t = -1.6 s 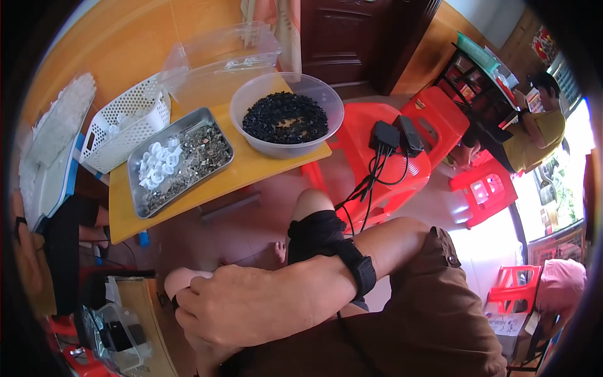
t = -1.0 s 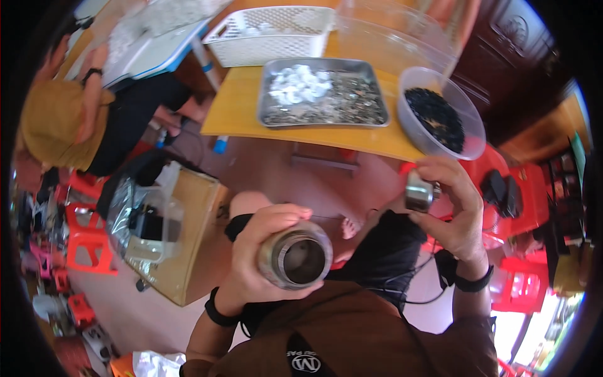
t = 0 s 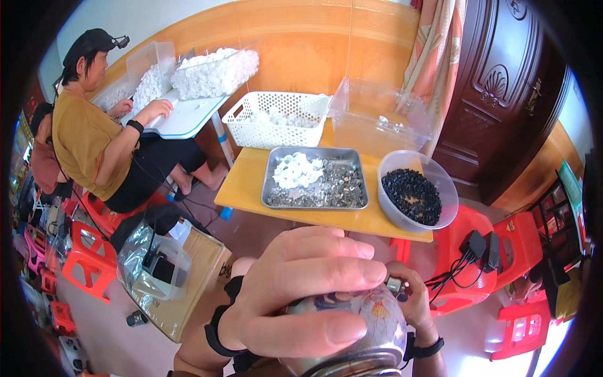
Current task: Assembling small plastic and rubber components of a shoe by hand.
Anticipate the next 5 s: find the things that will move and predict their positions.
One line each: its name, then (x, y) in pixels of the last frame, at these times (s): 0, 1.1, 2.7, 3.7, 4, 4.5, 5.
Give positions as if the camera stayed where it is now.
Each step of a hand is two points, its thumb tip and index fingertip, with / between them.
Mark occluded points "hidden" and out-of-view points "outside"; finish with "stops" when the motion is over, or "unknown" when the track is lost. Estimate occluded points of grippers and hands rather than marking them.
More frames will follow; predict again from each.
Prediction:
patterned steel flask: (347, 330) (402, 351) (388, 368) outside outside outside (357, 366)
steel flask lid: (396, 286) (433, 291) (436, 290) stops
left hand: (359, 331)/(358, 322) outside outside outside unknown
right hand: (390, 297)/(395, 274) (427, 303)/(437, 279) (429, 305)/(440, 279) (427, 303)/(439, 279) (429, 304)/(441, 279) stops

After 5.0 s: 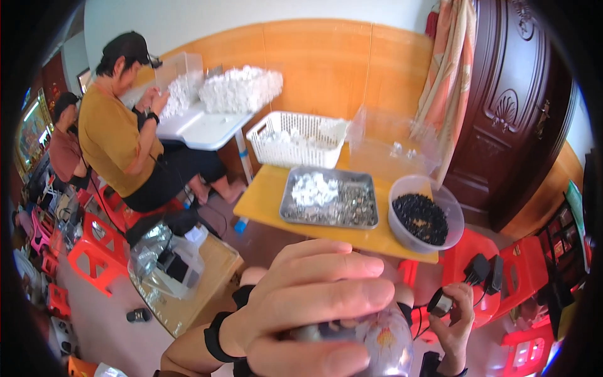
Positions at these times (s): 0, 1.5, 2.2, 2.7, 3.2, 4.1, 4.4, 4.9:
patterned steel flask: (358, 339) (290, 306) (297, 313) (293, 316) (290, 315) (278, 287) (289, 257) hidden
steel flask lid: (440, 303) (284, 293) (292, 300) (283, 301) (290, 305) (278, 280) (293, 257) hidden
left hand: outside/(358, 361) (320, 331)/(322, 293) (324, 339)/(329, 299) (325, 342)/(331, 297) (319, 344)/(329, 291) (323, 319)/(313, 268) (276, 284)/(262, 267) (268, 289)/(267, 283)
right hand: (433, 318)/(445, 291) (335, 336)/(324, 298) (345, 339)/(316, 313) (330, 347)/(309, 315) (342, 343)/(311, 328) (313, 303)/(308, 278) (311, 275)/(308, 261) (274, 278)/(272, 272)

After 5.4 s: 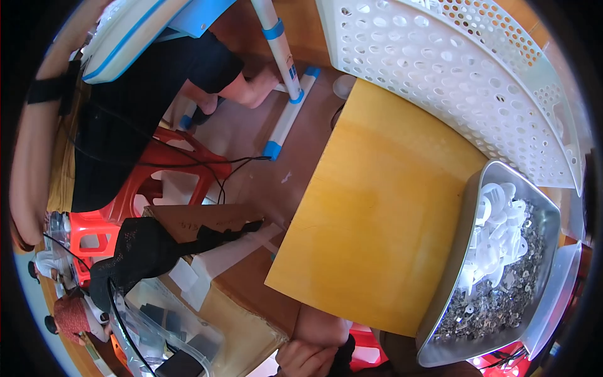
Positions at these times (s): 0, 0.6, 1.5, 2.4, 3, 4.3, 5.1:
left hand: (331, 347)/(333, 349) (334, 342)/(336, 346) (378, 339)/(384, 316) outside outside/(405, 373) outside outside
right hand: (301, 248)/(298, 240) (335, 274)/(335, 264) (448, 344)/(455, 335) outside (487, 259)/(490, 237) unknown

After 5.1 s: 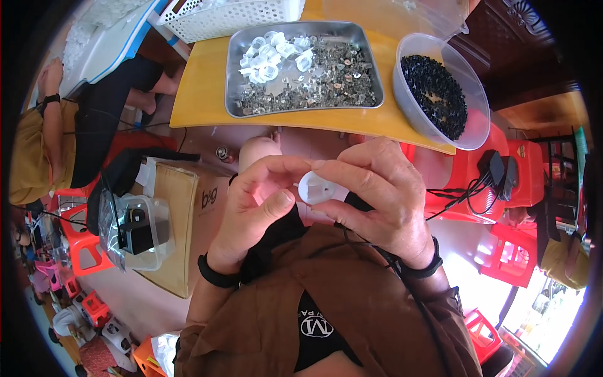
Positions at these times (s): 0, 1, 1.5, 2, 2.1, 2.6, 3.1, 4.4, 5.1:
round white plastic cap: (316, 188) (266, 180) (266, 177) (288, 171) (295, 173) (315, 186) (321, 193) (317, 182) (319, 186)
small metal clip: hidden hidden hidden (315, 131) (316, 157) (316, 187) (320, 193) hidden hidden
left hand: (294, 198)/(306, 160) (255, 188)/(266, 167) (251, 184)/(265, 164) (281, 182)/(282, 152) (291, 187)/(289, 151) (308, 195)/(315, 172) (313, 202)/(319, 178) (314, 184)/(321, 161) (318, 188)/(324, 170)
right hand: (328, 201)/(321, 166) (326, 76)/(319, 75) (320, 78)/(319, 71) (322, 143)/(322, 130) (324, 172)/(325, 154) (325, 195)/(332, 187) (338, 203)/(336, 194) (340, 211)/(330, 181) (326, 204)/(328, 172)

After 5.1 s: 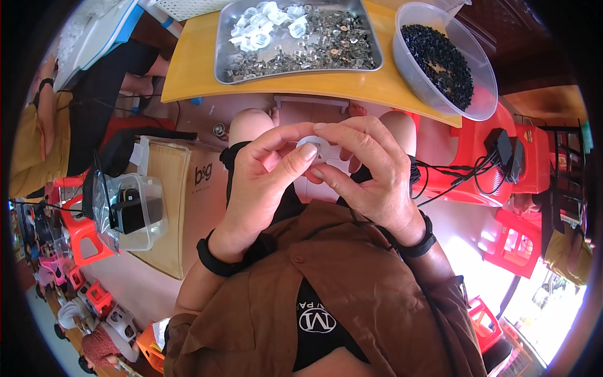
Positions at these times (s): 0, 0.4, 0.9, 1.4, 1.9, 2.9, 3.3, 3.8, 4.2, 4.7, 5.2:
round white plastic cap: (313, 149) (313, 153) (314, 152) (322, 145) (323, 150) (293, 155) (280, 136) (275, 134) (274, 143) (294, 148) (321, 147)
small metal clip: hidden hidden hidden (320, 145) (321, 150) (291, 140) (279, 136) (273, 135) (272, 144) (293, 148) (319, 147)
left hand: (311, 150)/(319, 132) (311, 153)/(318, 134) (312, 156)/(318, 132) (308, 160)/(312, 120) (314, 167)/(319, 127) (287, 147)/(291, 137) (272, 143)/(278, 120) (258, 138)/(268, 120) (256, 145)/(270, 125) (278, 149)/(289, 130) (301, 145)/(312, 132)
right hand: (321, 170)/(322, 131) (321, 167)/(321, 132) (322, 168)/(321, 138) (329, 164)/(331, 140) (333, 165)/(333, 143) (346, 43)/(339, 35) (339, 39)/(335, 40) (354, 39)/(356, 36) (421, 39)/(422, 33) (431, 73)/(431, 69) (421, 101)/(419, 85)

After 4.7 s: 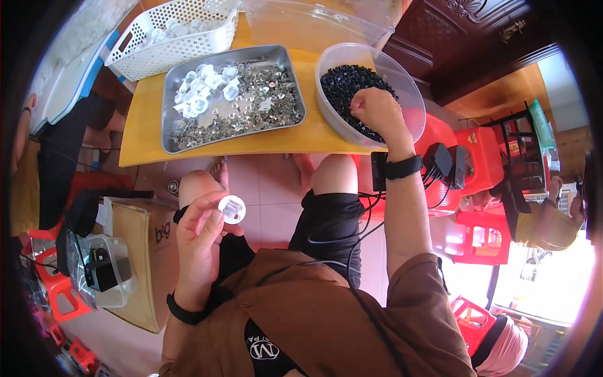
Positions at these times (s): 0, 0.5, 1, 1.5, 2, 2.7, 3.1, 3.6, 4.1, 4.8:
round white plastic cap: (232, 209) (251, 206) (284, 228) (280, 227) (269, 211) (272, 221) (265, 217) (266, 221) (269, 224) (269, 219)
small metal clip: (231, 209) (249, 207) hidden hidden hidden hidden hidden hidden hidden hidden
small black rubber piece: hidden (333, 145) (287, 215) (279, 217) (272, 219) (271, 220) (269, 221) (274, 224) (275, 217) (272, 214)
left hand: (217, 212)/(226, 194) (234, 208)/(242, 195) (276, 222)/(278, 211) (273, 226)/(273, 213) (269, 226)/(264, 213) (266, 224)/(269, 211) (264, 226)/(262, 215) (264, 229)/(258, 205) (266, 236)/(257, 202) (268, 234)/(262, 206)
right hand: (358, 109)/(357, 105) (336, 147)/(332, 133) (289, 219)/(290, 208) (284, 219)/(282, 215) (278, 222)/(275, 210) (275, 225)/(280, 216) (276, 225)/(273, 214) (279, 224)/(282, 219) (284, 218)/(285, 211) (284, 214)/(283, 208)

